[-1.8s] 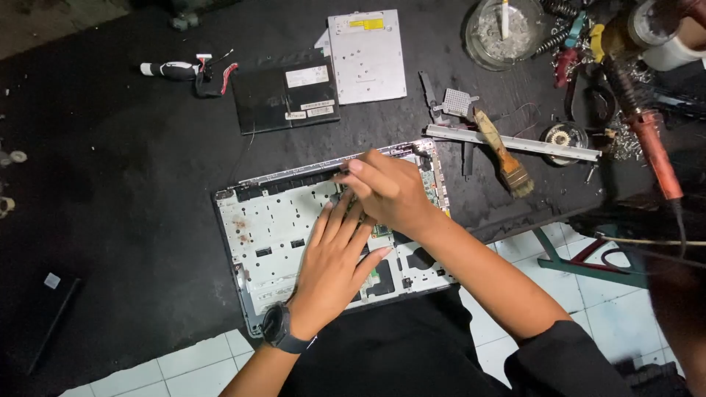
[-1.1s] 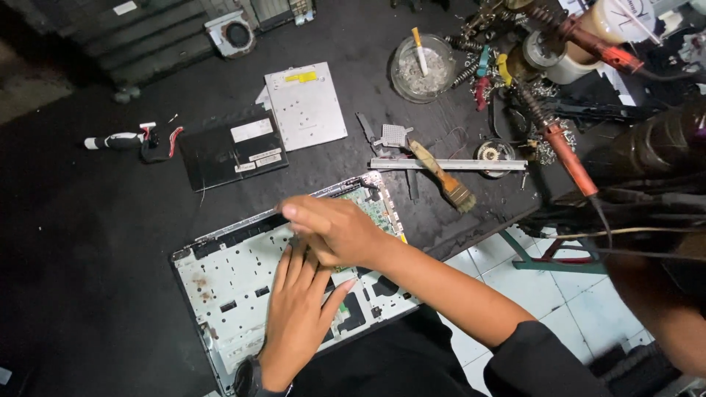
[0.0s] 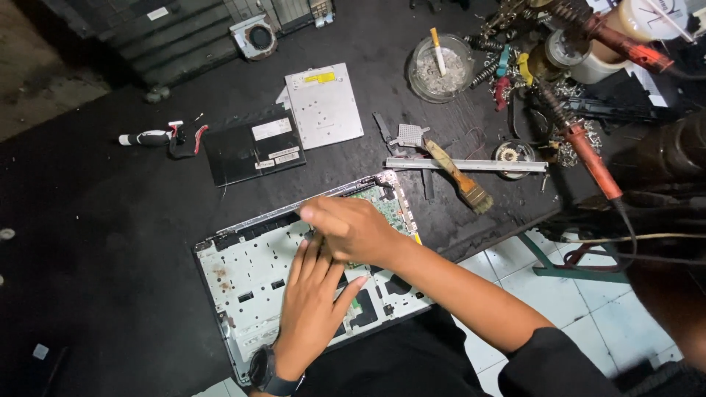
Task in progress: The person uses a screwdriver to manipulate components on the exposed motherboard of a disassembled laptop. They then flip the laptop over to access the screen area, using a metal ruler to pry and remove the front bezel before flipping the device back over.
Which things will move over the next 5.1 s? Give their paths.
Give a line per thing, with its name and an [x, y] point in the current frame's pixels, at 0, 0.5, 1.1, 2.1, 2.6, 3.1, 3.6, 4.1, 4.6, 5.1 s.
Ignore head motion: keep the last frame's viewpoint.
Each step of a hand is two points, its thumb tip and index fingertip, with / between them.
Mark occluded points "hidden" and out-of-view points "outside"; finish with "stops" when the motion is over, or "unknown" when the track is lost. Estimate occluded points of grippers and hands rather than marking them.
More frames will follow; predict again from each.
black precision screwdriver: [309, 218] [304, 222] [299, 216] [466, 366] [444, 348] [447, 347] [444, 347] [502, 339] [520, 357] [502, 339]
left hand: [365, 280]/[350, 243] [364, 279]/[350, 242] [365, 280]/[350, 239] [411, 273]/[399, 212] [298, 117]/[296, 119] [301, 111]/[298, 109] [293, 107]/[284, 107] [334, 315]/[307, 294] [405, 301]/[390, 288] [406, 300]/[391, 285]
right hand: [338, 219]/[309, 216] [328, 217]/[301, 217] [331, 217]/[295, 209] [456, 366]/[426, 342] [423, 338]/[413, 329] [419, 336]/[435, 357] [424, 339]/[409, 322] [504, 336]/[494, 289] [494, 371]/[463, 327] [475, 350]/[448, 312]

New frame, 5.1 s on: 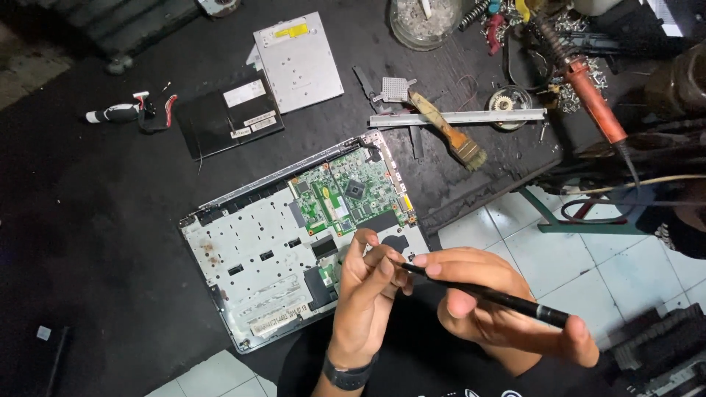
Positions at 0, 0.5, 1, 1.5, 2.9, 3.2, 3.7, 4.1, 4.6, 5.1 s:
black precision screwdriver: [485, 292] [454, 295] [478, 277] [466, 135] [395, 128] [392, 130] [395, 127] [391, 130] [388, 132] [392, 127]
left hand: [391, 259]/[377, 246] [383, 252]/[371, 240] [396, 251]/[383, 240] [399, 244]/[396, 221] [408, 225]/[395, 174] [408, 224]/[394, 176] [408, 225]/[394, 178] [408, 224]/[392, 178] [406, 225]/[391, 177] [404, 245]/[405, 203]
right hand: [455, 305]/[431, 269] [441, 292]/[416, 265] [445, 263]/[440, 252] [431, 147]/[514, 124] [399, 137]/[411, 123] [399, 138]/[412, 124] [398, 137]/[413, 120] [393, 141]/[406, 119] [387, 140]/[404, 125] [388, 139]/[411, 119]

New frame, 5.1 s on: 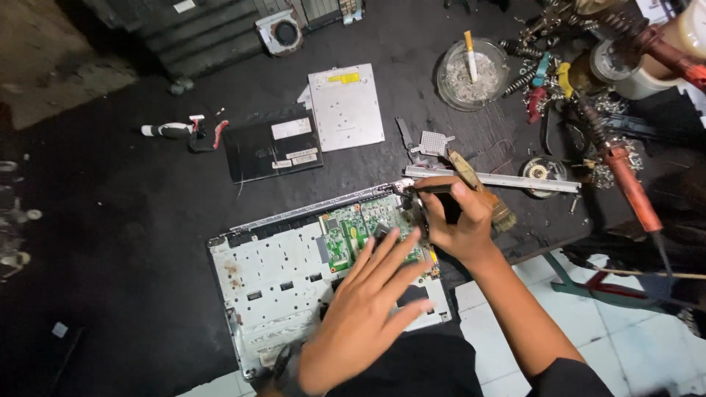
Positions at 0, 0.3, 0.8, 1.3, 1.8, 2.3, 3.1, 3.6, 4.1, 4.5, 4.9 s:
black precision screwdriver: [434, 189] [426, 189] [433, 187] [427, 190] [430, 189] [490, 154] [425, 132] [434, 227] [426, 236] [410, 239] [404, 244]
small silver finned heatsink: [432, 143] [432, 143] [432, 143] [432, 143] [432, 143] [432, 143] [433, 143] [414, 235] [390, 236] [385, 237] [382, 237]
left hand: [431, 305]/[436, 261] [347, 191]/[348, 187] [323, 113]/[325, 108] [338, 136]/[341, 130] [394, 292]/[402, 238] [398, 289]/[402, 239] [399, 286]/[404, 242] [369, 256]/[375, 251] [365, 247]/[366, 246] [368, 250]/[368, 236] [369, 252]/[369, 234]
right hand: [425, 195]/[456, 188] [418, 192]/[440, 176] [422, 193]/[450, 178] [420, 192]/[437, 180] [426, 196]/[449, 184] [475, 166]/[476, 144] [424, 155]/[440, 139] [420, 239]/[400, 217] [408, 238]/[411, 227] [401, 244]/[415, 245] [403, 250]/[398, 230]

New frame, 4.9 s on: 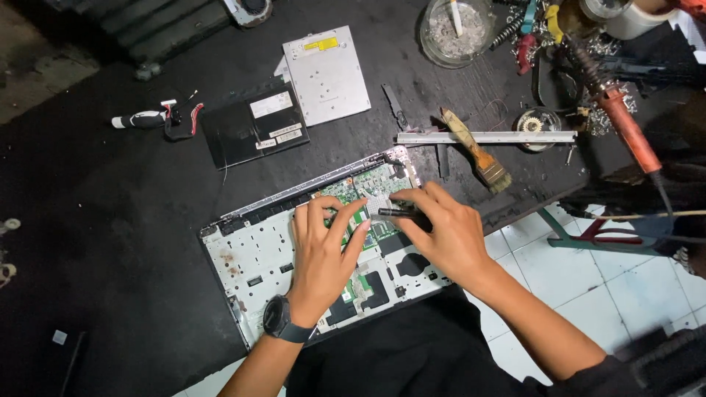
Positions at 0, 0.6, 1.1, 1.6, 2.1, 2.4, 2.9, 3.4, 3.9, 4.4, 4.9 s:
black precision screwdriver: [402, 213] [397, 213] [403, 209] [402, 210] [431, 194] [443, 106] [353, 88] [352, 88] [425, 180] [422, 230] [435, 222]
left hand: [367, 225]/[365, 206] [364, 223]/[362, 205] [364, 223]/[363, 204] [363, 222]/[363, 203] [365, 221]/[358, 205] [361, 220]/[355, 210] [360, 222]/[355, 213] [359, 222]/[355, 215] [346, 218]/[338, 206] [352, 220]/[354, 216] [359, 232]/[353, 228]
right hand: [401, 219]/[394, 199] [399, 217]/[390, 197] [402, 210]/[393, 193] [398, 207]/[394, 195] [431, 179]/[418, 186] [420, 109]/[399, 108] [351, 86]/[338, 78] [348, 88]/[336, 80] [398, 178]/[387, 169] [411, 234]/[402, 224] [425, 220]/[426, 217]

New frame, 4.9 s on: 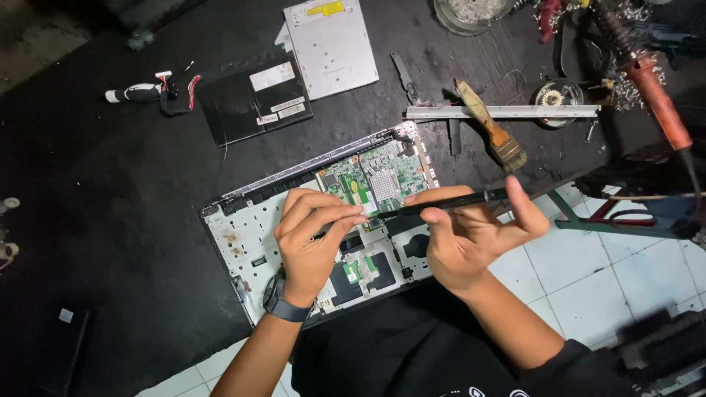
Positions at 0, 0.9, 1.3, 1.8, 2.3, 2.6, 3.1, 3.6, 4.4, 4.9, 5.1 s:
black precision screwdriver: [447, 203] [432, 206] [430, 209] [463, 192] [464, 194] [450, 197] [434, 209] [439, 209] [421, 206] [426, 207] [431, 208]
left hand: [365, 213]/[359, 209] [368, 218]/[364, 209] [367, 217]/[367, 211] [386, 218]/[381, 197] [405, 233]/[401, 187] [404, 231]/[400, 188] [402, 231]/[399, 187] [401, 230]/[399, 187] [398, 228]/[396, 192] [392, 225]/[390, 190] [393, 224]/[390, 192]
right hand: [435, 200]/[437, 197] [432, 199]/[439, 203] [415, 206]/[477, 206] [434, 201]/[505, 173] [437, 198]/[483, 170] [428, 201]/[475, 174] [421, 210]/[451, 208] [419, 211]/[462, 204] [406, 209]/[436, 200] [421, 210]/[443, 210] [429, 211]/[455, 211]

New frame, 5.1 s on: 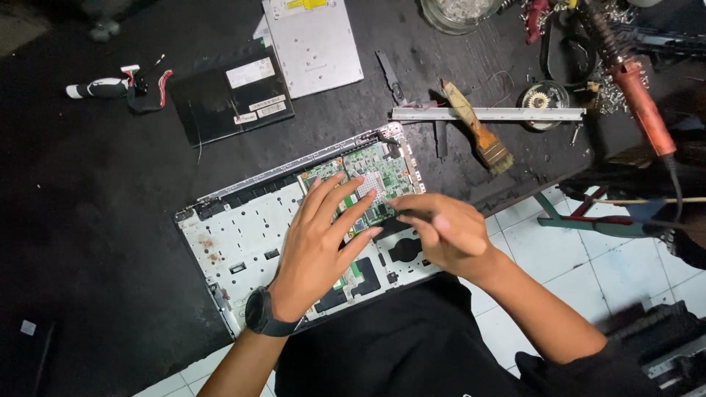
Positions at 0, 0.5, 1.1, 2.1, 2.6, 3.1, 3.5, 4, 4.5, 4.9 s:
black precision screwdriver: [416, 215] [408, 208] [412, 211] [434, 47] [306, 6] [415, 121] [406, 176] [406, 247] [410, 240] [394, 252]
left hand: [378, 229]/[374, 196] [377, 228]/[373, 198] [375, 229]/[373, 197] [375, 232]/[373, 198] [372, 233]/[371, 206] [330, 214]/[312, 186] [346, 227]/[343, 214] [351, 231]/[344, 225] [351, 230]/[348, 229] [351, 229]/[349, 230]
right hand: [414, 217]/[441, 220] [389, 217]/[424, 205] [404, 214]/[427, 208] [390, 59]/[470, 14] [298, 26]/outside [395, 127]/[475, 74] [391, 186]/[448, 141] [378, 245]/[466, 266] [388, 239]/[473, 223] [374, 248]/[389, 241]

